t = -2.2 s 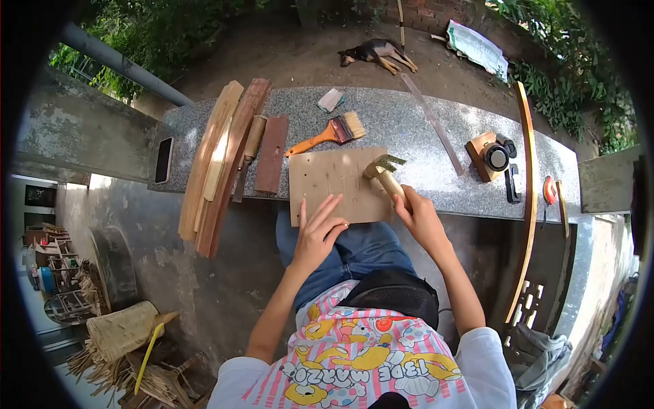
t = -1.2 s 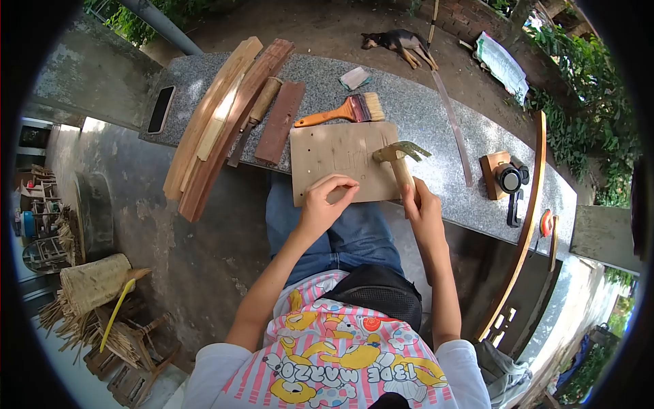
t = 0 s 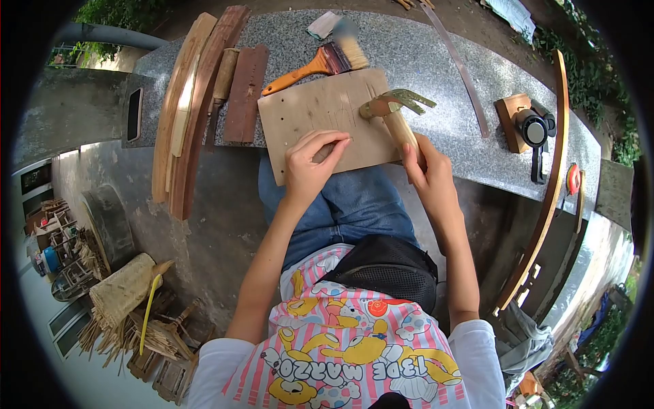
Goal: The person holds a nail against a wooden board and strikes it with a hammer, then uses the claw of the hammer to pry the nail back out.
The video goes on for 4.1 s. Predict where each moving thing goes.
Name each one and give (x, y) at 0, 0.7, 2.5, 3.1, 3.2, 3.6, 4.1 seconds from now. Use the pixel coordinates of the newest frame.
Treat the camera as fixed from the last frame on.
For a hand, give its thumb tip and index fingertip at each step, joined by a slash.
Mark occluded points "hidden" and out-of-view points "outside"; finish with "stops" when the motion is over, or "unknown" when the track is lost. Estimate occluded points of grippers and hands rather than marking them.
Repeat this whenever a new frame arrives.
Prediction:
claw hammer with wooden handle: (395, 123) (393, 125) (399, 145) (385, 158) (385, 159) (383, 160) (386, 126)
left hand: (342, 143)/(342, 136) (346, 143)/(345, 135) (346, 141)/(343, 137) (347, 144)/(335, 124) (347, 144)/(335, 124) (348, 143)/(335, 123) (347, 148)/(348, 141)
right hand: (403, 148)/(404, 142) (401, 151)/(404, 144) (406, 174)/(408, 160) (391, 186)/(398, 165) (391, 186)/(398, 165) (390, 187)/(398, 167) (394, 152)/(398, 148)

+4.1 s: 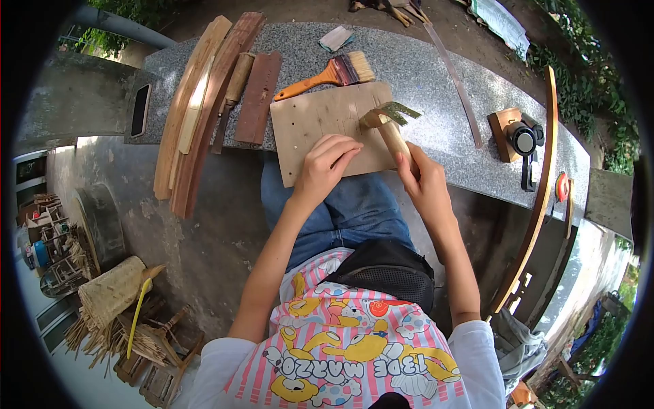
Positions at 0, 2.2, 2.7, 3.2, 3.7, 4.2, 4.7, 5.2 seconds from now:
claw hammer with wooden handle: (390, 134) (392, 133) (394, 141) (394, 165) (388, 162) (401, 138) (390, 138) (391, 138)
right hand: (398, 158)/(401, 155) (397, 158)/(402, 156) (399, 166)/(403, 161) (398, 191)/(403, 171) (396, 190)/(402, 172) (406, 166)/(408, 157) (395, 162)/(404, 156) (397, 162)/(405, 159)

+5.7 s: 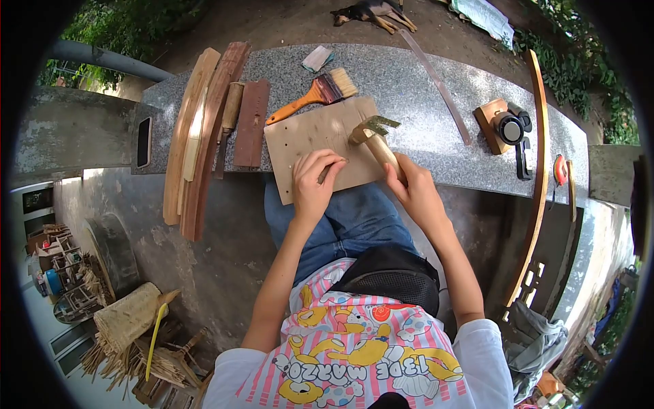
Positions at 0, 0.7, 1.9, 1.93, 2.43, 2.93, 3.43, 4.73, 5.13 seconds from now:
claw hammer with wooden handle: (378, 146) (378, 146) (381, 150) (381, 150) (385, 153) (383, 156) (373, 176) (378, 146) (380, 147)
right hand: (384, 170)/(393, 167) (385, 170)/(393, 167) (390, 175)/(393, 170) (391, 175)/(393, 170) (394, 177)/(395, 172) (392, 179)/(394, 176) (381, 200)/(385, 185) (386, 169)/(392, 162) (388, 168)/(393, 163)

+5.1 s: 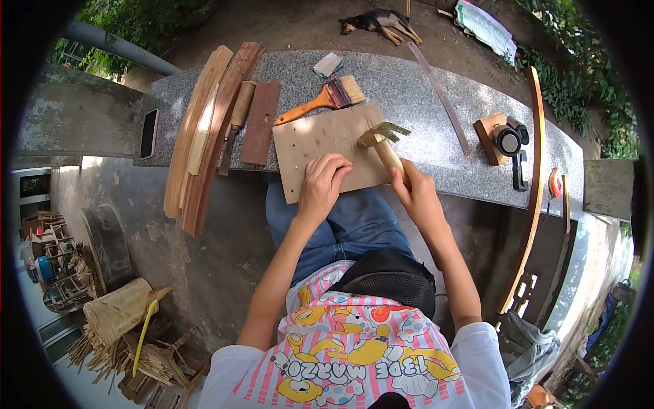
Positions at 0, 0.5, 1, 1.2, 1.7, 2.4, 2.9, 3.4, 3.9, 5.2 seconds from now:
claw hammer with wooden handle: (385, 152) (385, 149) (385, 149) (385, 149) (386, 149) (385, 149) (381, 176) (386, 176) (385, 158) (387, 155)
right hand: (392, 173)/(397, 168) (391, 171)/(398, 169) (391, 171)/(398, 170) (392, 171)/(398, 169) (392, 171)/(398, 167) (392, 171)/(398, 169) (388, 198)/(392, 182) (388, 199)/(396, 183) (390, 179)/(396, 174) (392, 177)/(400, 178)

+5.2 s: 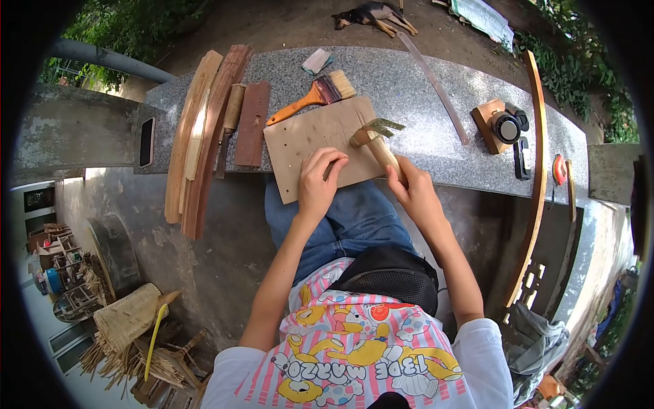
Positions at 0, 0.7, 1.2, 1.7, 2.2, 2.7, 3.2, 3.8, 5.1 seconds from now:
claw hammer with wooden handle: (379, 149) (378, 149) (381, 170) (377, 172) (376, 172) (379, 144) stops
right hand: (386, 171)/(394, 171) (386, 170)/(395, 171) (385, 193)/(391, 177) (383, 195)/(388, 180) (382, 196)/(387, 179) (386, 162)/(393, 163) stops

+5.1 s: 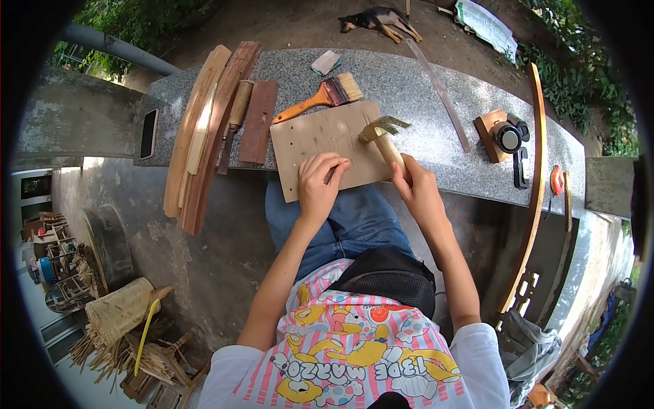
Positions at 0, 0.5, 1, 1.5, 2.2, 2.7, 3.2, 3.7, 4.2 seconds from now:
claw hammer with wooden handle: (386, 147) (376, 177) (376, 179) (384, 158) (386, 156) (386, 157) (387, 157) (384, 162) (377, 179)
right hand: (393, 168)/(398, 166) (382, 200)/(387, 184) (379, 202)/(386, 185) (390, 178)/(395, 172) (391, 177)/(396, 172) (391, 178)/(397, 172) (391, 177)/(397, 172) (389, 185)/(396, 178) (383, 202)/(390, 185)

